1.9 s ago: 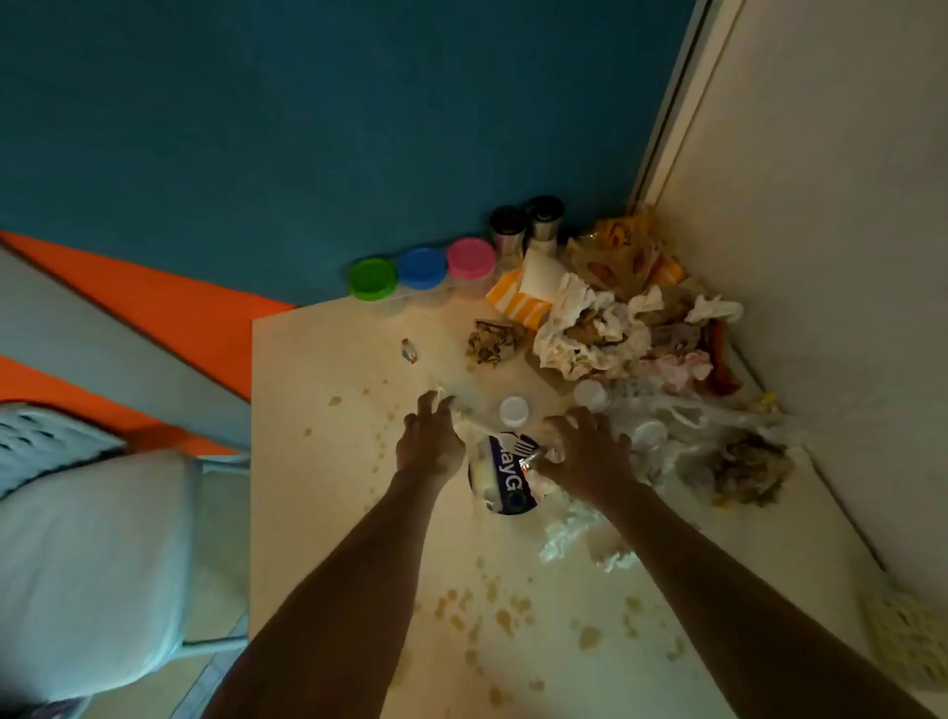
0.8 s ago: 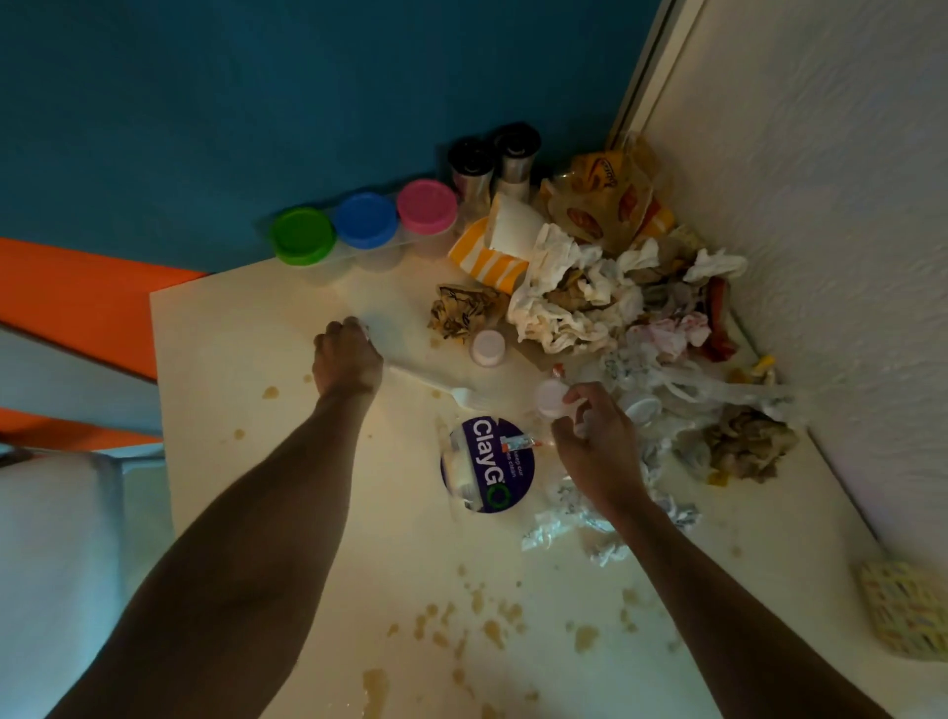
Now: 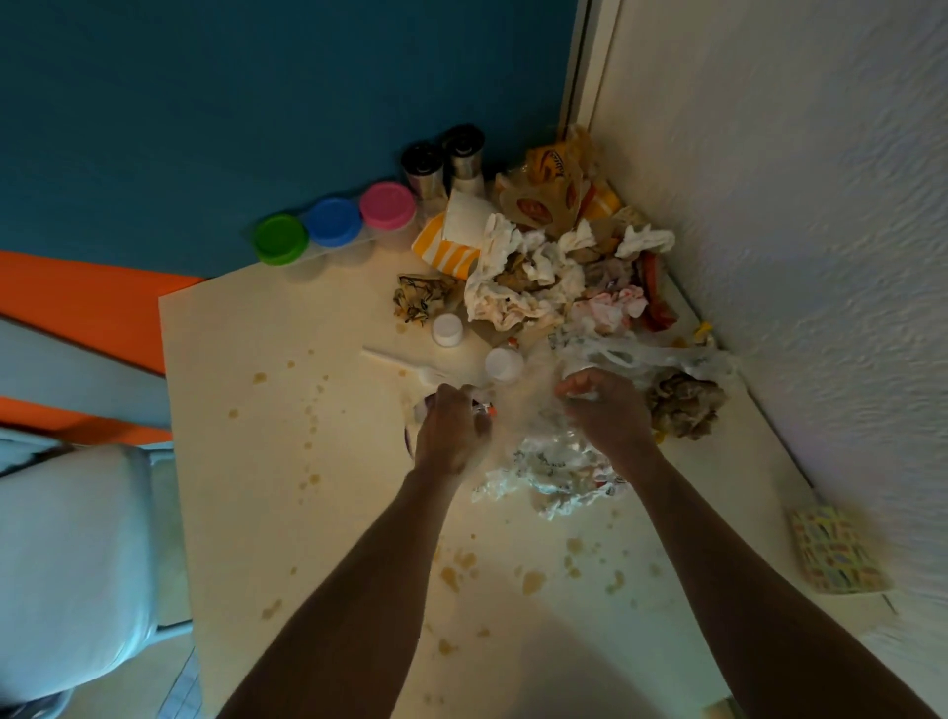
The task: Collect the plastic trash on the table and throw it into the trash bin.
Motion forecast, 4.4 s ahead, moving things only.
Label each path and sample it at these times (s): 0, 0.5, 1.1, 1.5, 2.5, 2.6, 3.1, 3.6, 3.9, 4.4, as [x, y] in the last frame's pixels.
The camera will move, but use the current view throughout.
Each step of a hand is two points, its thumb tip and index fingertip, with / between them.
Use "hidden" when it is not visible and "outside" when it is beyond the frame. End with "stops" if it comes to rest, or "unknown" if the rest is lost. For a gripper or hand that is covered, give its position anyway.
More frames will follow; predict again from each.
crumpled clear plastic wrappers: [548, 452] [575, 447] [570, 438] [574, 437] [572, 444] [573, 444] [577, 448] [603, 476] [599, 485] [584, 459]
white plastic spoon: hidden hidden hidden hidden hidden hidden [517, 367] [586, 494] [575, 501] hidden
small clear plastic cup: [576, 373] [572, 368] [567, 389] [565, 389] [553, 371] [556, 367] [597, 397] [604, 430] [596, 425] [622, 427]
left hand: [481, 413]/[482, 398] [490, 406]/[493, 384] [494, 372]/[493, 352] [547, 383]/[523, 358] [520, 394]/[505, 376] [521, 396]/[502, 375] [500, 403]/[500, 403] [606, 565]/[569, 477] [550, 530]/[549, 495] [484, 458]/[475, 426]
right hand: [567, 408]/[554, 392] [579, 412]/[580, 343] [572, 388]/[572, 367] [570, 378]/[575, 378] [553, 363]/[553, 343] [555, 360]/[558, 349] [594, 374]/[598, 381] [597, 433]/[617, 392] [595, 437]/[614, 428] [615, 429]/[628, 423]

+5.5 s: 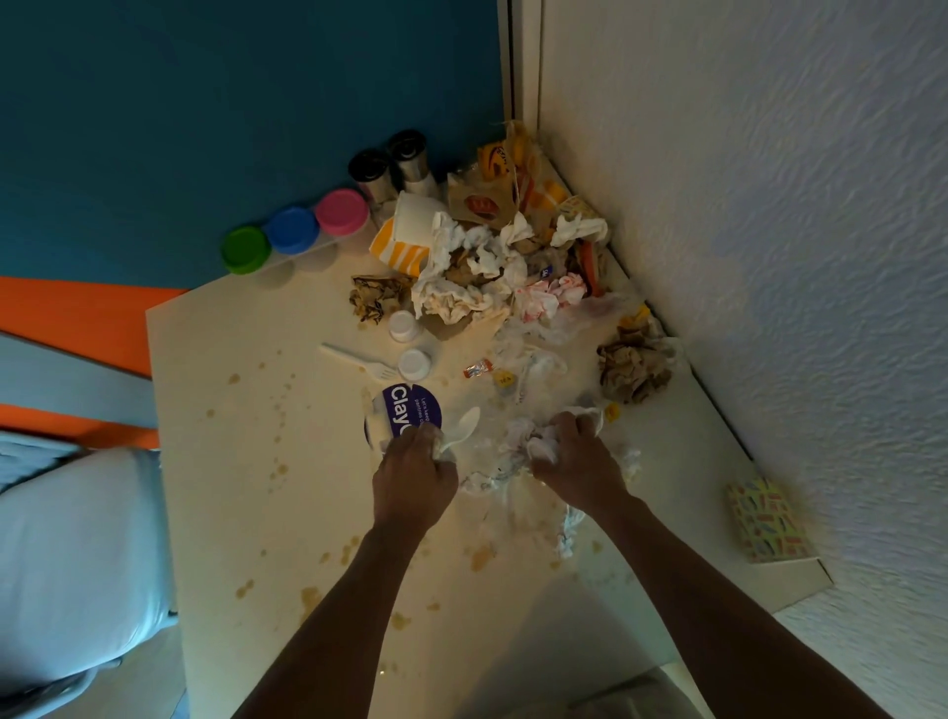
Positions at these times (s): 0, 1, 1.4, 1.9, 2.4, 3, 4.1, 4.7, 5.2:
crumpled clear plastic wrappers: [515, 452] [533, 477] [521, 463] [511, 448] [533, 406] [536, 414] [535, 390] [523, 377] [532, 342]
white plastic spoon: [464, 426] [525, 526] [485, 475] [432, 457] [438, 439] [486, 383] [422, 385] [464, 290] [483, 313]
small clear plastic cup: [542, 446] [541, 447] [540, 450] [540, 448] [558, 419] [568, 419] [478, 413] stops
left hand: [442, 461]/[441, 443] [499, 545]/[504, 504] [456, 503]/[470, 472] [427, 490]/[414, 455] [435, 477]/[422, 459] [483, 427]/[488, 409] [426, 422]/[421, 416] [436, 327]/[452, 271] [459, 343]/[449, 310]
right hand: [532, 462]/[556, 432] [525, 467]/[549, 430] [526, 466]/[550, 435] [526, 464]/[542, 443] [541, 431]/[560, 418] [562, 422]/[553, 410] [578, 380]/[560, 356] [526, 396]/[535, 360] [546, 357]/[541, 334]

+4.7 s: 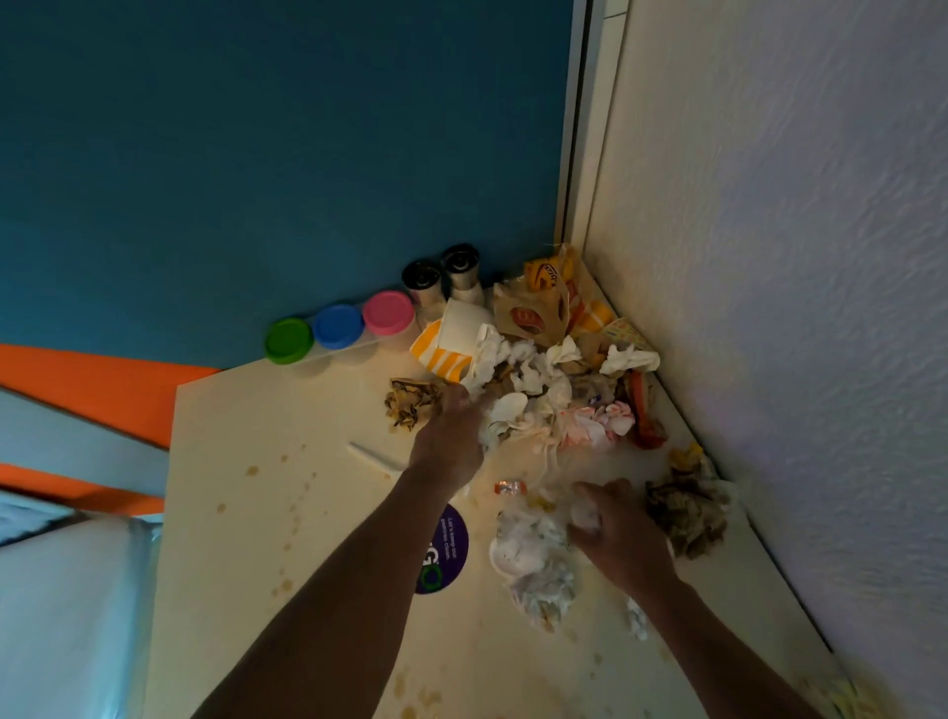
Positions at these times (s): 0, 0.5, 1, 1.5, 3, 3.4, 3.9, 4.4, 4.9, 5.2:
crumpled clear plastic wrappers: [563, 511] [576, 475] [525, 439] [521, 437] [528, 405] [523, 418] [531, 445] [512, 451] [529, 466] [531, 469]
white plastic spoon: [505, 409] [523, 434] [479, 387] [494, 384] [510, 352] [424, 373] [460, 375] [416, 376] [471, 499] [476, 484]
crumpled white tissue: [515, 378] [510, 386] [478, 413] [485, 410] [501, 400] [447, 424] [460, 414] [435, 413] hidden hidden
left hand: [472, 445]/[495, 388] [495, 464]/[487, 426] [461, 432]/[466, 369] [464, 416]/[467, 375] [510, 390]/[491, 362] [445, 417]/[436, 398] [469, 407]/[444, 385] [424, 410]/[417, 414] [471, 523]/[458, 480] [483, 512]/[458, 477]
right hand: [564, 532]/[575, 490] [591, 494]/[587, 470] [522, 405]/[544, 399] [522, 430]/[543, 411] [544, 408]/[536, 350] [537, 419]/[539, 389] [542, 422]/[549, 402] [508, 428]/[529, 423] [521, 415]/[521, 368] [525, 418]/[536, 399]

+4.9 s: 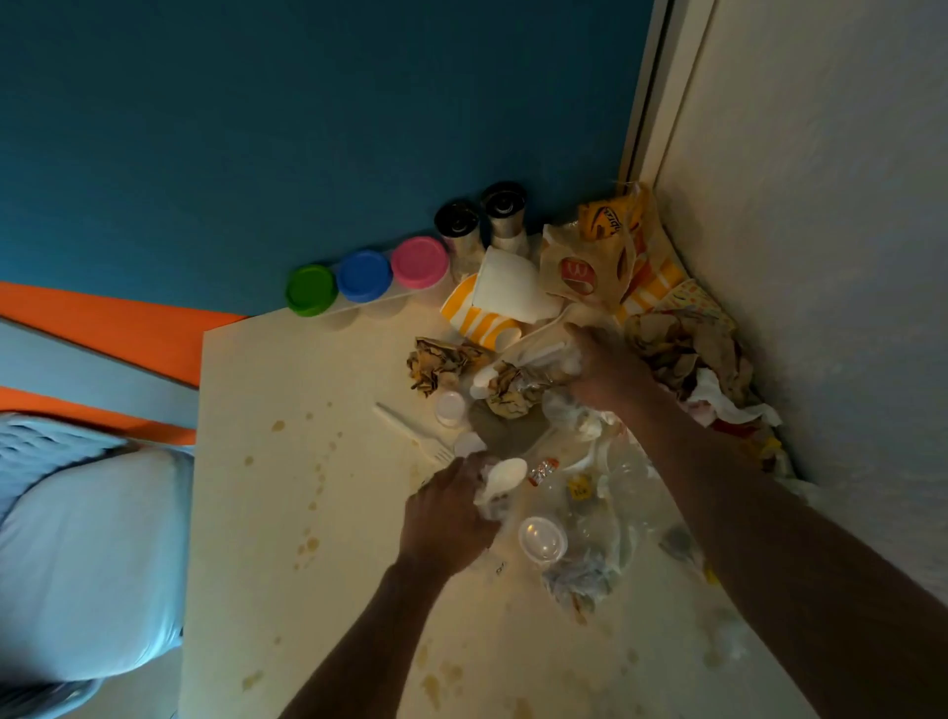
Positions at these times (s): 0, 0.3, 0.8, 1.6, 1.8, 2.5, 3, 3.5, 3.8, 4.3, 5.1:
crumpled clear plastic wrappers: [570, 445] [573, 447] [633, 471] [598, 571] [602, 574] [645, 606] [685, 546] [680, 496] [687, 480] [686, 477] [735, 610]
white plastic spoon: [504, 477] [510, 460] [502, 462] [560, 471] [526, 460] [559, 544] [584, 611] [625, 497] [672, 440] [653, 444] [595, 540]
left hand: [503, 503]/[491, 456] [516, 491]/[491, 450] [513, 506]/[487, 471] [532, 504]/[535, 464] [524, 496]/[503, 475] [592, 648]/[583, 576] [574, 647]/[556, 601] [610, 530]/[616, 469] [643, 466]/[657, 408] [636, 481]/[628, 430] [597, 581]/[580, 540]
right hand: [565, 386]/[569, 331] [569, 389]/[583, 368] [646, 421]/[634, 403] [600, 563]/[632, 542] [617, 544]/[655, 520] [680, 576]/[691, 563] [696, 467]/[715, 435] [697, 408]/[722, 409] [720, 425]/[724, 434] [704, 426]/[737, 423] [786, 567]/[774, 556]

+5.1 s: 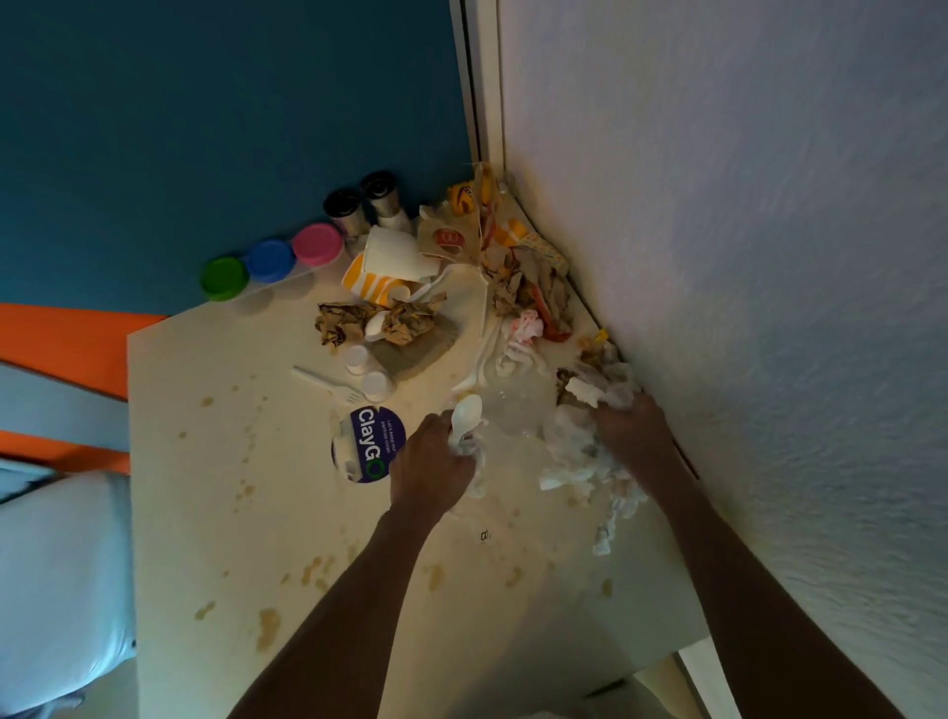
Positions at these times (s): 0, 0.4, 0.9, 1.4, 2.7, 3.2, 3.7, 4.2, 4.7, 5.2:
crumpled clear plastic wrappers: [563, 442] [553, 497] [571, 511] [571, 496] outside outside outside [7, 706] [26, 622] [134, 531]
white plastic spoon: [465, 417] [504, 442] [561, 441] hidden [151, 713] outside outside outside outside [115, 508]
left hand: [468, 443]/[456, 421] [513, 457]/[492, 453] [551, 467]/[561, 418] [544, 474]/[539, 440] outside/[167, 694] outside outside outside outside [114, 517]/[115, 505]
right hand: [589, 402]/[588, 403] [566, 488]/[596, 476] [595, 493]/[605, 484] [593, 472]/[595, 466] [255, 675]/[283, 654] outside outside [20, 653]/[33, 658] [46, 577]/[55, 579] [128, 495]/[157, 505]

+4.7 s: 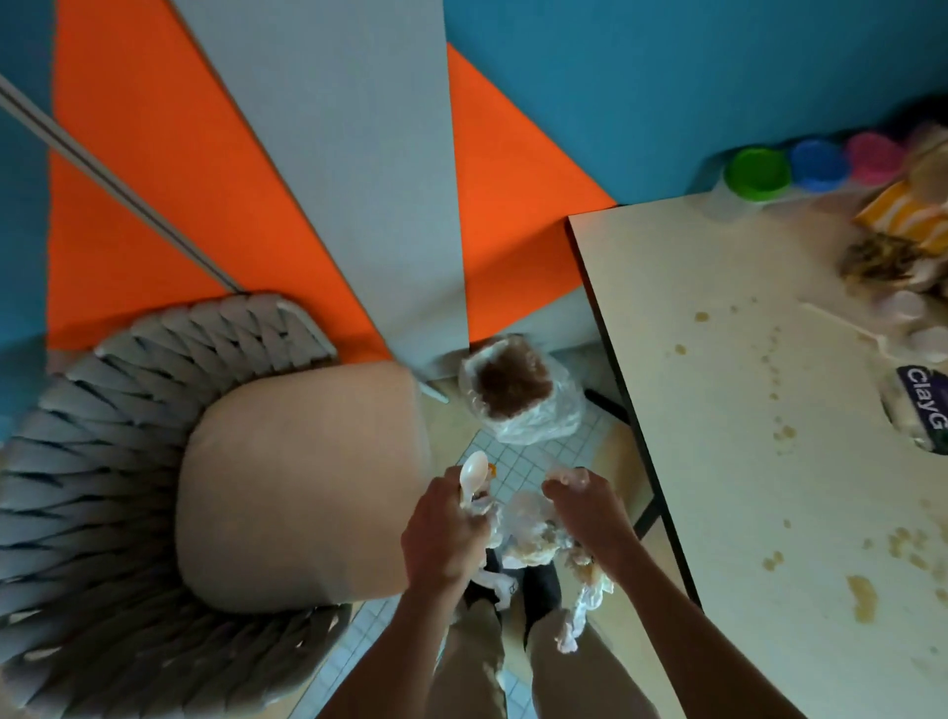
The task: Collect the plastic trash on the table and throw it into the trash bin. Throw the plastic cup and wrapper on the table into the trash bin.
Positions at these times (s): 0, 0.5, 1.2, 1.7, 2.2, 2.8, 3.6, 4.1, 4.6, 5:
crumpled clear plastic wrappers: [527, 528] [506, 442] [516, 390] [521, 403] [516, 403] [513, 389] [513, 389] [513, 389] hidden hidden
white plastic spoon: [474, 474] [483, 411] [508, 363] hidden hidden hidden hidden hidden hidden hidden
left hand: [488, 498]/[464, 468] [490, 421]/[478, 408] [507, 374]/[499, 360] [511, 393]/[502, 369] [503, 388]/[501, 378] [497, 399]/[495, 387] [516, 455]/[510, 413] [747, 515]/[739, 465] outside outside
right hand: [548, 480]/[549, 484] [515, 400]/[524, 418] [523, 358]/[522, 364] [510, 377]/[513, 373] [506, 369]/[510, 372] [519, 377]/[514, 376] [574, 443]/[567, 431] [878, 544]/[848, 516] outside outside

